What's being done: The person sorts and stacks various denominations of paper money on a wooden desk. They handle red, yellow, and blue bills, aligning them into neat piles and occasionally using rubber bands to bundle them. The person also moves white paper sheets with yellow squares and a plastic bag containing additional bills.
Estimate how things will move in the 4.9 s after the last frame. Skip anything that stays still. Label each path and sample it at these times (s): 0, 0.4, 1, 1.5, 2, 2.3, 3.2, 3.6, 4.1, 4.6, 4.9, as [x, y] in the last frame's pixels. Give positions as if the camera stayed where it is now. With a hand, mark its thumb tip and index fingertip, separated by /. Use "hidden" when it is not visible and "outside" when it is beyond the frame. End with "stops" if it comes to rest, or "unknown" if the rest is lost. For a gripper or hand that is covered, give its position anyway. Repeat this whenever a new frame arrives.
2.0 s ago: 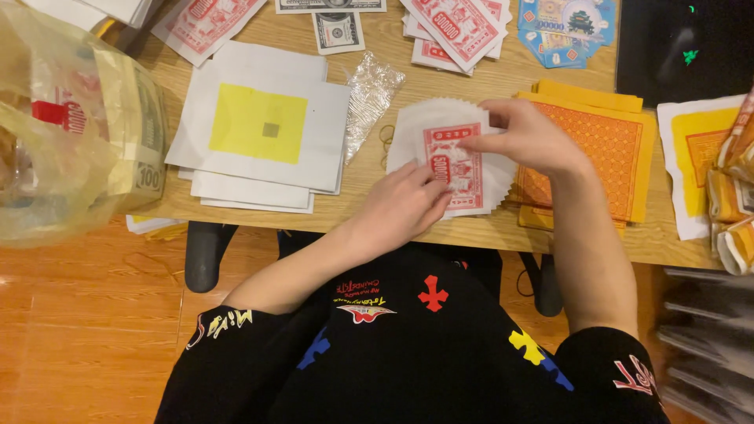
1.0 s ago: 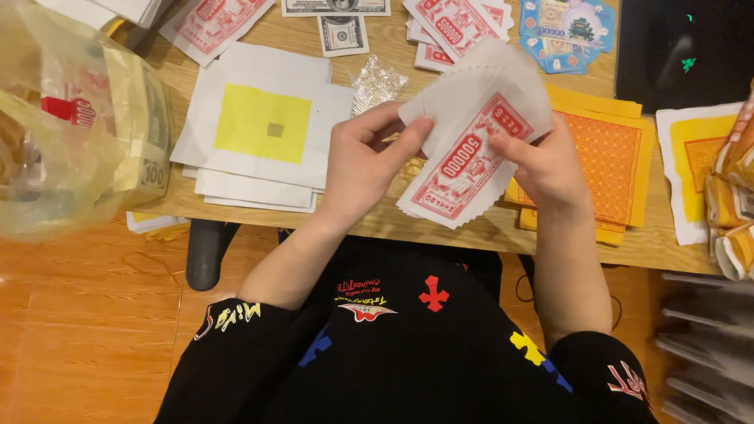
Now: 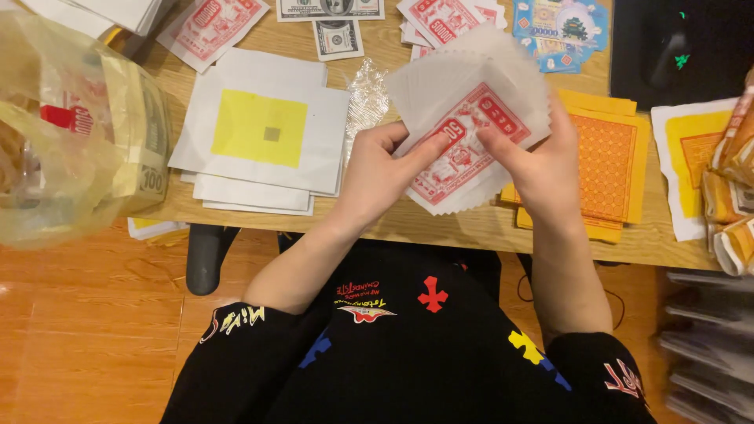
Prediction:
stack of red 500000 notes: [467, 130] [465, 149] [464, 153] [439, 176] [431, 180] stops
small bundle of red 500000 notes: hidden hidden hidden hidden [449, 167] [444, 167] [431, 54] [415, 55] [460, 10] [456, 29] [454, 36]
left hand: [448, 142]/[434, 159] [450, 157]/[434, 177] [449, 160]/[430, 181] [431, 169]/[424, 161] [437, 154]/[432, 149] [439, 128]/[432, 107] [389, 49]/[386, 13] [391, 63]/[393, 38] [371, 46]/[366, 28] [377, 67]/[381, 51] [434, 151]/[431, 159]
right hand: [475, 134]/[511, 88] [458, 141]/[489, 75] [482, 111]/[490, 99] [460, 168]/[462, 146] [456, 161]/[479, 100] [458, 153]/[479, 122] [432, 52]/[439, 32] [423, 71]/[424, 49] outside [489, 1]/outside [494, 12]/[512, 31]

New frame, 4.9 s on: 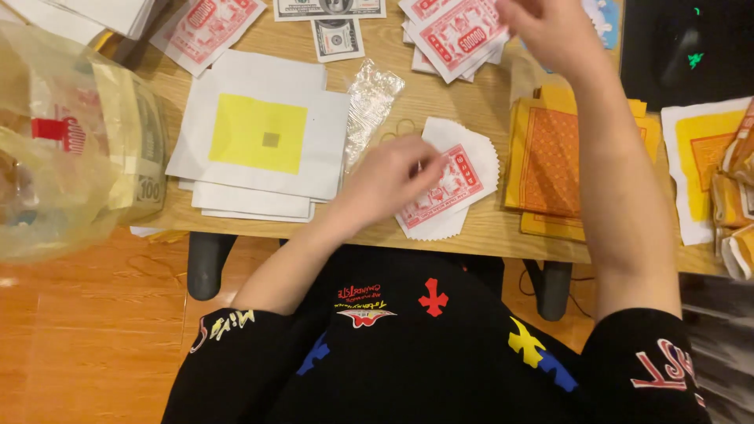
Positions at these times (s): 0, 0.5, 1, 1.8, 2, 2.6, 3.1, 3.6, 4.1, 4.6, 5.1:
stack of red 500000 notes: [448, 183] [449, 175] [468, 170] [459, 183] [458, 182] [436, 196] [434, 186] stops
small bundle of red 500000 notes: hidden hidden hidden hidden hidden hidden [453, 159] [444, 166] [435, 107] [396, 76] [453, 31]
left hand: [439, 156]/[436, 163] [451, 203]/[439, 199] [445, 171]/[444, 168] [440, 179]/[435, 185] [440, 178]/[436, 182] [432, 182]/[419, 171] [442, 164]/[430, 160] [426, 113]/[426, 101] [385, 95]/[381, 46] [377, 79]/[367, 54] [355, 65]/[339, 44]
right hand: [504, 6]/[522, 26] [466, 172]/[458, 141] [490, 152]/[494, 93] [476, 154]/[473, 104] [472, 150]/[470, 112] [461, 179]/[447, 131] [462, 171]/[462, 97] [456, 159]/[469, 122] [446, 110]/[450, 89] [407, 85]/[403, 61] [469, 38]/[466, 34]

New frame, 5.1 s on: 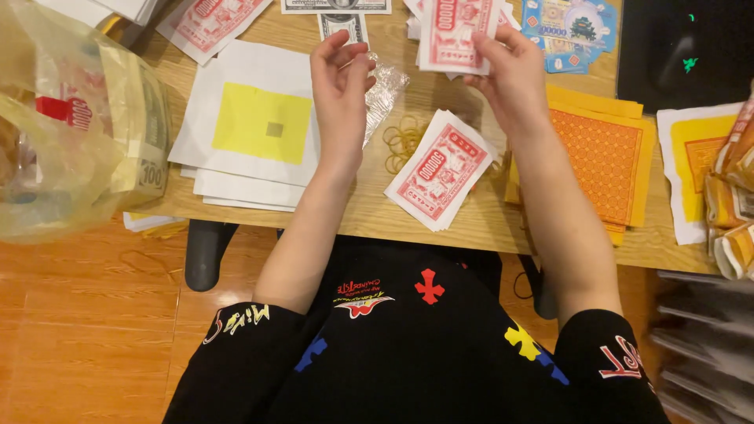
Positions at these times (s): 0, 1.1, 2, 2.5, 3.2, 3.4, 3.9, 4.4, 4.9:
stack of red 500000 notes: [442, 170] [463, 139] [461, 132] [467, 146] [461, 148] [461, 149] [453, 148] [459, 148] [452, 150]
small bundle of red 500000 notes: [459, 29] [450, 45] stops
left hand: [363, 60]/[348, 39] [440, 135]/[437, 133] [431, 111]/[430, 104] [451, 125]/[451, 104] [449, 134]/[439, 72] [443, 128]/[439, 90] [428, 116]/[426, 79] [437, 122]/[433, 81] [439, 127]/[441, 103]
right hand: [474, 38]/[471, 35] [473, 132]/[480, 93] [459, 138]/[474, 115] [469, 134]/[465, 115] [461, 145]/[452, 125] stops

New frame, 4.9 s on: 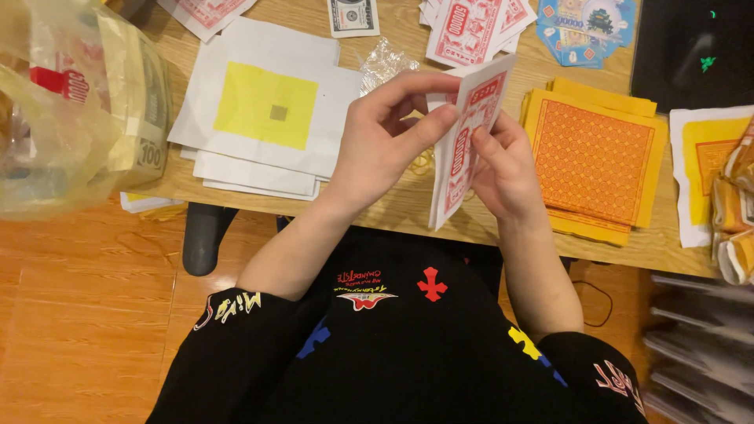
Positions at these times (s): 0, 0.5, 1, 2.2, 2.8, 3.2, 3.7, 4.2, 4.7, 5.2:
stack of red 500000 notes: [467, 137] [460, 134] [463, 133] [469, 123] [459, 129] [460, 121] [476, 86] [475, 96] [470, 109] [469, 110]
left hand: [455, 112]/[458, 86] [439, 98]/[429, 97] [431, 111]/[444, 102] [465, 141]/[465, 117] [436, 119]/[447, 104] [455, 133]/[450, 102] [465, 121]/[473, 95] [477, 129]/[481, 100] [467, 127]/[475, 108] [475, 134]/[475, 107]
right hand: [476, 133]/[465, 108] [474, 134]/[466, 110] [476, 133]/[469, 107] [468, 126]/[472, 109] [470, 129]/[470, 106] [464, 124]/[494, 90] [464, 120]/[486, 95] [486, 112]/[494, 102] [494, 109]/[493, 107] [493, 112]/[499, 101]

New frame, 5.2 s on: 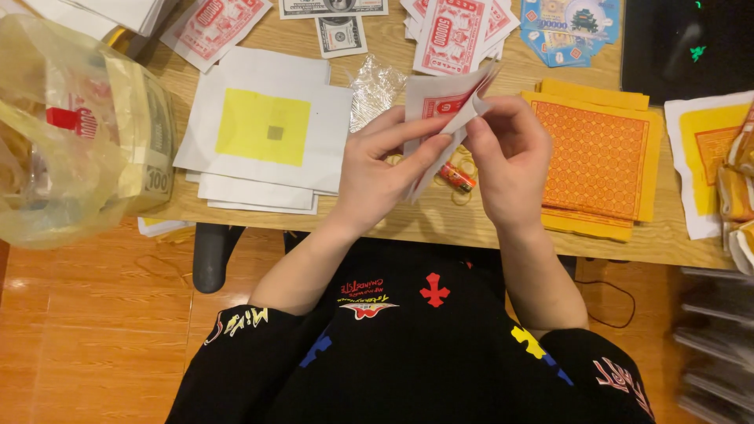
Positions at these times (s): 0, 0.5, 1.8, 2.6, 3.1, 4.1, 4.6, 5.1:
stack of red 500000 notes: [448, 118] [453, 102] [446, 123] [449, 123] [336, 78] [461, 130] stops
thin bundle of red 500000 notes: hidden hidden hidden hidden [459, 118] [393, 165] stops
left hand: [453, 141]/[450, 115] [447, 129]/[447, 112] [447, 145]/[453, 124] [439, 133]/[446, 128] [301, 69]/[309, 94] [410, 98]/[420, 97] [414, 112]/[414, 105] [408, 106]/[411, 99]
right hand: [473, 118]/[479, 107] [460, 121]/[465, 109] [459, 123]/[464, 125] [459, 121]/[487, 109] [455, 154]/[446, 136] [455, 133]/[461, 113] stops

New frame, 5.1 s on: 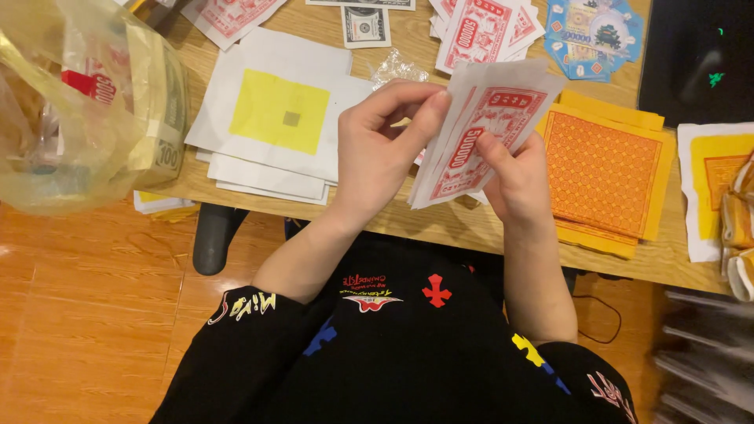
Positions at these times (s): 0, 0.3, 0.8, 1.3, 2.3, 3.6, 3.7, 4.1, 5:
stack of red 500000 notes: [483, 132] [484, 132] [495, 68] [480, 73] [476, 40] stops
thin bundle of red 500000 notes: [418, 159] [418, 159] [418, 159] [418, 159] [462, 147] hidden hidden [254, 6] hidden
stack of orange patterned paper: [603, 172] [603, 172] [603, 172] [603, 172] [603, 172] [603, 172] [603, 172] [603, 172] [599, 149]
left hand: [443, 100]/[446, 93] [441, 96]/[447, 90] [457, 73]/[462, 45] [456, 77]/[465, 60] [419, 167]/[440, 145] unknown
right hand: [481, 134]/[480, 112] [482, 133]/[481, 111] [485, 94]/[486, 94] [492, 94]/[498, 80] [489, 83]/[491, 87] [598, 116]/[586, 111] [641, 126]/[631, 120] [582, 241]/[579, 188] [602, 207]/[595, 173]

